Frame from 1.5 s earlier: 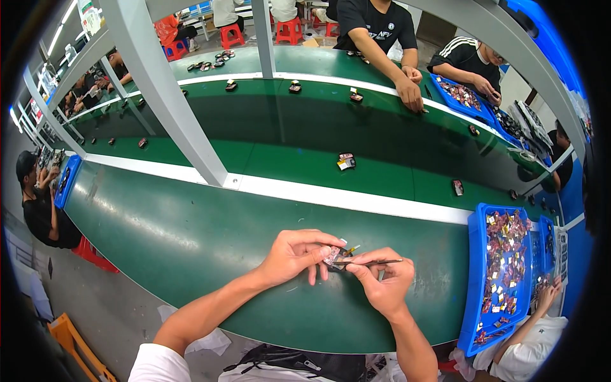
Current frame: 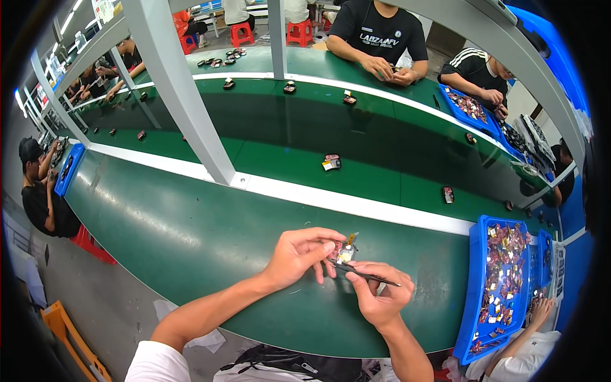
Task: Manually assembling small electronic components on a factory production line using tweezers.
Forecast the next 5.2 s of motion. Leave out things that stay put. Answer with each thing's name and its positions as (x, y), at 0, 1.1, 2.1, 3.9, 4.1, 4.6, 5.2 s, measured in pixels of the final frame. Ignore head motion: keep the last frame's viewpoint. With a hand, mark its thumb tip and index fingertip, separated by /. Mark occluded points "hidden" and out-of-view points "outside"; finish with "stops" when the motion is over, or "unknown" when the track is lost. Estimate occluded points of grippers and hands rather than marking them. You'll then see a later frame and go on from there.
black tweezers: (368, 277) (366, 286) (381, 265) (384, 276) (377, 283) (375, 278) (386, 257)
small black and red circuit module: (342, 253) (345, 256) (347, 250) (357, 252) (353, 255) (350, 253) (319, 171)
left hand: (331, 244)/(343, 239) (339, 252)/(345, 243) (339, 251)/(347, 236) (350, 251)/(356, 240) (350, 256)/(353, 244) (345, 250)/(347, 241) (308, 138)/(300, 135)
right hand: (350, 272)/(360, 268) (351, 274)/(352, 276) (361, 263)/(369, 258) (366, 268)/(372, 270) (364, 273)/(364, 275) (358, 271)/(359, 273) (372, 253)/(380, 250)

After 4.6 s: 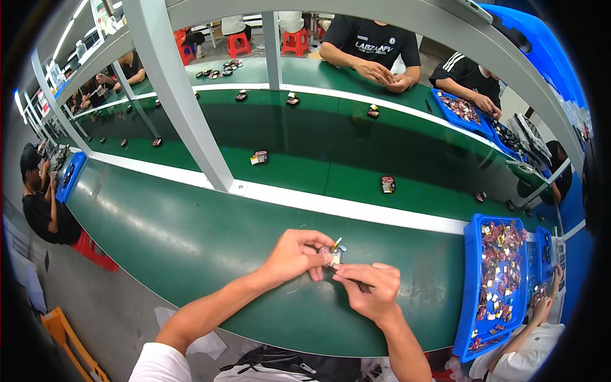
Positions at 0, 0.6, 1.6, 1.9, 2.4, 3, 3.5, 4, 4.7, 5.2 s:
black tweezers: (357, 282) (369, 261) (358, 265) (360, 264) (356, 266) (357, 264) (358, 275) (358, 276) (354, 280) (349, 291)
small black and red circuit module: (331, 257) (245, 163) stops
small black and red circuit module: (259, 158) (259, 158) (261, 197) (304, 258) (312, 257) (316, 257) (318, 259) (318, 256) (319, 256) (324, 261)
left hand: (328, 255)/(332, 246) (296, 148)/(289, 145) (266, 186)/(266, 182) (309, 248)/(315, 242) (318, 260)/(323, 249) (319, 262)/(327, 249) (319, 258)/(329, 250) (319, 257)/(328, 248) (320, 257)/(328, 248) (325, 254)/(330, 247)
right hand: (340, 275)/(340, 276) (355, 258)/(362, 254) (341, 265)/(348, 261) (343, 267)/(350, 262) (339, 267)/(346, 262) (343, 265)/(348, 261) (339, 272)/(345, 271) (338, 272)/(345, 271) (336, 275)/(340, 273) (338, 280)/(332, 281)

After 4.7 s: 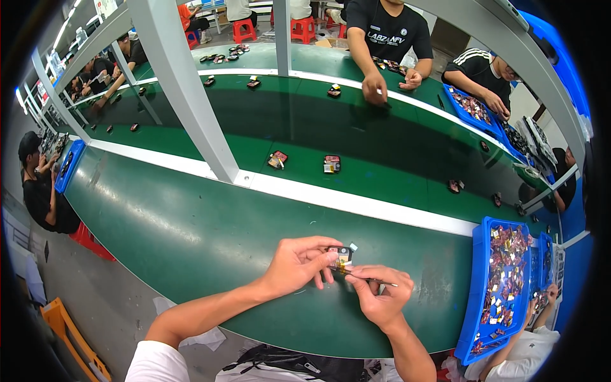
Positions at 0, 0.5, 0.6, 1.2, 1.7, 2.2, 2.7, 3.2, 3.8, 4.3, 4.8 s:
black tweezers: (369, 280) (363, 292) (377, 286) (376, 258) (389, 254) (390, 257) (398, 255) (401, 254) (408, 249) (415, 251) (422, 258)
small black and red circuit module: (340, 258) (343, 261) (352, 249) (363, 170) stops
small black and red circuit module: (331, 164) (331, 164) (331, 164) (331, 164) (331, 164) (329, 179) (360, 244) (369, 243) (380, 246) (386, 248) (394, 252)
left hand: (334, 255)/(341, 245) (339, 252)/(343, 244) (346, 233)/(349, 229) (319, 145)/(318, 141) (311, 149)/(311, 143) (323, 172)/(319, 169) (357, 235)/(355, 231) (362, 240)/(362, 231) (372, 247)/(374, 235) (380, 244)/(380, 237) (388, 246)/(389, 240)
right hand: (350, 274)/(356, 273) (352, 279)/(347, 282) (363, 268)/(363, 272) (365, 253)/(373, 251) (377, 249)/(382, 248) (377, 253)/(382, 250) (382, 259)/(389, 252) (386, 253)/(393, 248) (395, 252)/(397, 246) (399, 253)/(404, 248) (403, 258)/(410, 255)

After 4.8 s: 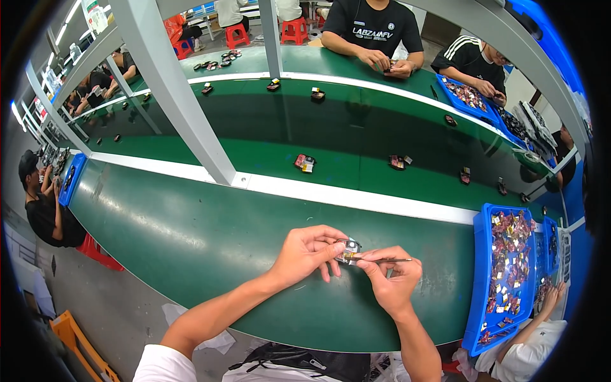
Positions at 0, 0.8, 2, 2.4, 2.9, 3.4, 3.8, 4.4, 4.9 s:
black tweezers: (382, 260) (390, 262) (404, 273) (403, 275) (415, 268) (412, 262) (411, 260) (407, 261) (412, 258)
small black and red circuit module: (348, 252) (358, 254) (381, 251) (386, 250) (393, 234) (372, 140) (339, 163) stops
small black and red circuit module: (398, 162) (398, 162) (398, 162) (398, 162) (398, 162) (398, 162) (398, 162) (387, 185) (413, 263)
left hand: (342, 245)/(347, 240) (350, 246)/(355, 241) (373, 249)/(374, 241) (376, 250)/(374, 240) (377, 225)/(375, 221) (361, 139)/(357, 138) (367, 153)/(358, 152) (363, 173)/(356, 173) (371, 246)/(369, 245)
right hand: (360, 259)/(367, 256) (370, 262)/(376, 258) (387, 267)/(391, 268) (390, 267)/(391, 269) (402, 260)/(408, 258) (402, 253)/(407, 253) (401, 252)/(406, 253) (399, 256)/(404, 256) (396, 260)/(402, 257)

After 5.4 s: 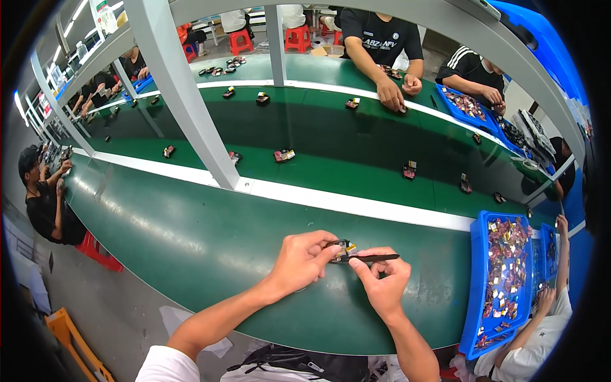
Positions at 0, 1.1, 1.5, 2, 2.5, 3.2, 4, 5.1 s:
black tweezers: (369, 259) (374, 265) (377, 266) (378, 266) (378, 268) (371, 272) (377, 266) (379, 261)
small black and red circuit module: (340, 251) (346, 253) (352, 252) (351, 248) (357, 248) (351, 245) (351, 212) (261, 151)
small black and red circuit module: (410, 170) (410, 170) (410, 170) (410, 170) (410, 170) (410, 170) (410, 170) (371, 213)
left hand: (335, 249)/(337, 244) (339, 248)/(346, 245) (343, 247)/(350, 243) (343, 248)/(349, 239) (342, 248)/(348, 240) (340, 248)/(346, 238) (333, 201)/(333, 202) (336, 199)/(333, 201)

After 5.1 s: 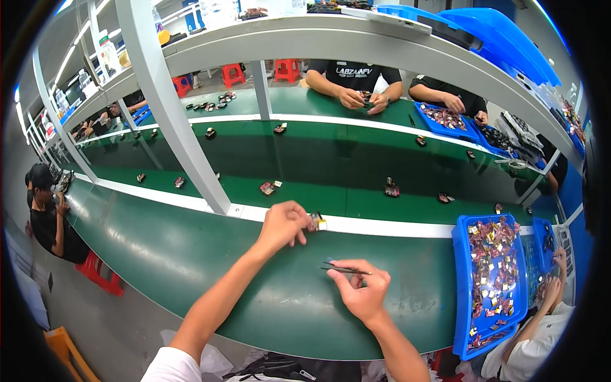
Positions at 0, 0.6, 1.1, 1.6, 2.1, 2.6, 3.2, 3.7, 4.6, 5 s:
black tweezers: (347, 270) (344, 264) (344, 265) (347, 262) (348, 272) (347, 275) (343, 275) (336, 282) (340, 271) (332, 273)
small black and red circuit module: (314, 222) (295, 248) (300, 249) (303, 251) (308, 255) (308, 254) (307, 254) (311, 257) (296, 212) (260, 184)
left hand: (308, 219)/(305, 221) (306, 250)/(309, 245) (309, 253)/(312, 247) (313, 256)/(316, 248) (310, 253)/(319, 251) (309, 254)/(319, 249) (307, 252)/(315, 248) (309, 253)/(317, 248) (291, 208)/(292, 205) (304, 180)/(291, 177)
right hand: (334, 272)/(339, 266) (330, 266)/(335, 261) (331, 267)/(337, 262) (335, 265)/(339, 260) (330, 268)/(335, 266) (327, 271)/(332, 269) (324, 272)/(331, 268) (322, 275)/(324, 274) (326, 265)/(329, 264) (323, 267)/(327, 266)

